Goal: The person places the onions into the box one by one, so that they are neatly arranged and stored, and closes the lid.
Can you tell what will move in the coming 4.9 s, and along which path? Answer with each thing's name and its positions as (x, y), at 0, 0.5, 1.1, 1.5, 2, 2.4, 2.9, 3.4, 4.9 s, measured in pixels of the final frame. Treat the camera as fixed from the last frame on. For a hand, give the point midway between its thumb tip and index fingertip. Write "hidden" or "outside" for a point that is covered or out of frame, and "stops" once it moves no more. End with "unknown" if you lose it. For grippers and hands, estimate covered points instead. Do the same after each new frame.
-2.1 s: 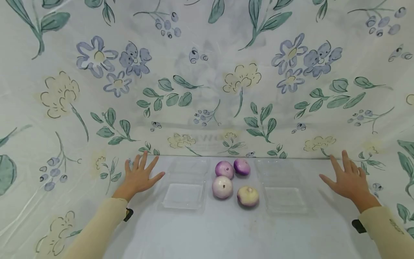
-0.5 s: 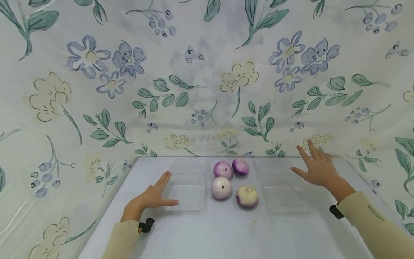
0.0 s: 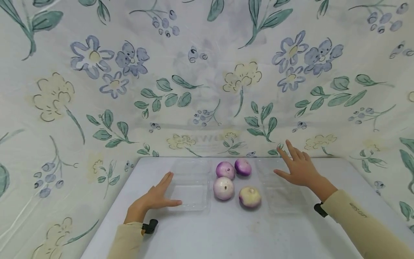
pale pink-white onion: (224, 189) (224, 189) (224, 189) (224, 189) (221, 190) (220, 195) (220, 193) (217, 184) (187, 182)
right hand: (266, 159) (247, 162) (220, 171) (209, 178) (203, 186) (202, 197) (205, 193) (202, 183) (174, 179)

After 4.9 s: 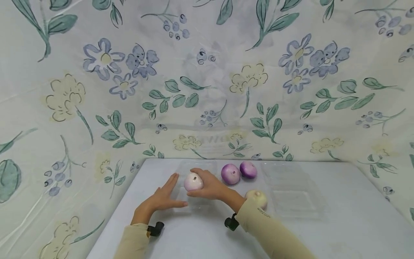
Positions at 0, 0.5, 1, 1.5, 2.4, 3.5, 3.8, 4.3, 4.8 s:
pale pink-white onion: (193, 183) (187, 188) (182, 191) (182, 191) (186, 192) stops
right hand: (180, 180) (173, 186) (170, 189) (170, 190) (174, 188) (185, 182) (186, 181) (190, 178) (198, 173)

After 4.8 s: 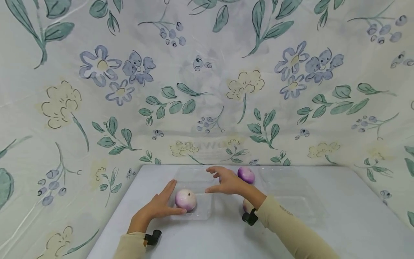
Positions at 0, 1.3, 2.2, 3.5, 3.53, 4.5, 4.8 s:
light purple onion: hidden (227, 179) (225, 187) (224, 191) (224, 191) (227, 180) (221, 178)
right hand: (196, 179) (207, 178) (208, 188) (207, 181) (208, 182) (210, 182) (204, 180)

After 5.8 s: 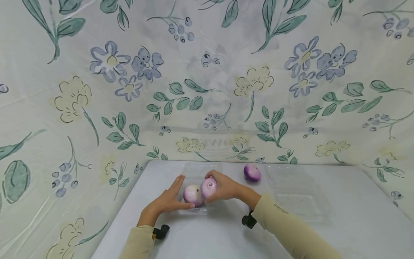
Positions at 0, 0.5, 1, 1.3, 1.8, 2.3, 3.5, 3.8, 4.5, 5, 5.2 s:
light purple onion: (210, 189) (208, 192) (204, 194) (204, 196) (204, 196) (204, 196) (207, 199) stops
right hand: (195, 189) (193, 192) (189, 193) (189, 193) (190, 193) (190, 192) (197, 181) (201, 176) (205, 173) (208, 172) (209, 173)

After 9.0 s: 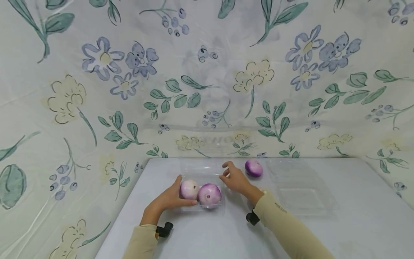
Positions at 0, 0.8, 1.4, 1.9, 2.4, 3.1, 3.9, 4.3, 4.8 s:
pale pink-white onion: (190, 190) (190, 190) (190, 190) (190, 190) (190, 190) (194, 183) (196, 181) stops
light purple onion: (210, 196) (210, 196) (210, 196) (210, 196) (210, 196) (213, 188) (216, 185) stops
clear plastic clamshell box: (202, 191) (201, 190) (200, 190) (200, 191) (201, 188) (205, 185) (207, 183) stops
left hand: (178, 187) (178, 186) (175, 186) (171, 181) (174, 183) (173, 182) (176, 181) (177, 182) (174, 178)
right hand: (211, 171) (212, 175) (212, 178) (213, 178) (214, 177) (216, 180) stops

